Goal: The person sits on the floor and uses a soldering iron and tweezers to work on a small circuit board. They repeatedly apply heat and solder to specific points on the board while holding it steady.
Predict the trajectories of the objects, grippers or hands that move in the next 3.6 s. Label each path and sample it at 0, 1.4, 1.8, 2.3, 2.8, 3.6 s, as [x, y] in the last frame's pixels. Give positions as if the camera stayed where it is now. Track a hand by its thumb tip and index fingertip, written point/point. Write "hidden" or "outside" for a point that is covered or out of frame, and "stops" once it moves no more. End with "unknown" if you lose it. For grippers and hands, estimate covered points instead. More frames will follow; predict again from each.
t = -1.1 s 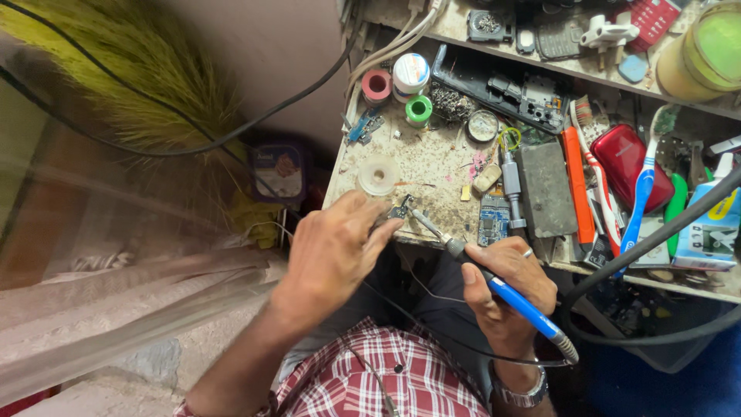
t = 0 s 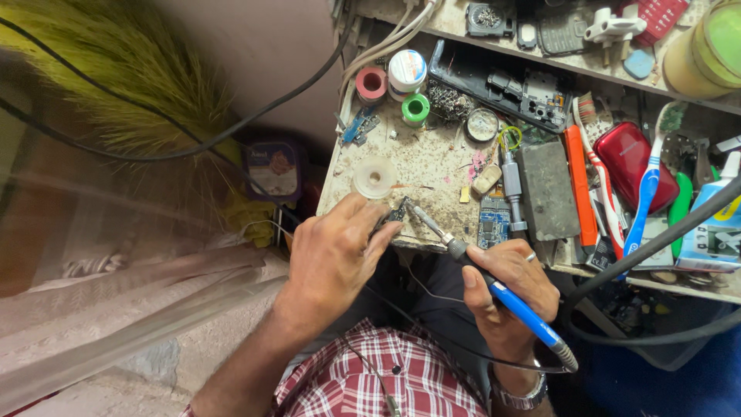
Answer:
right hand: [464, 264]/[475, 248] [468, 256]/[478, 242] [474, 256]/[481, 242] [474, 262]/[481, 246] [468, 260]/[476, 246] [479, 260]/[486, 246]

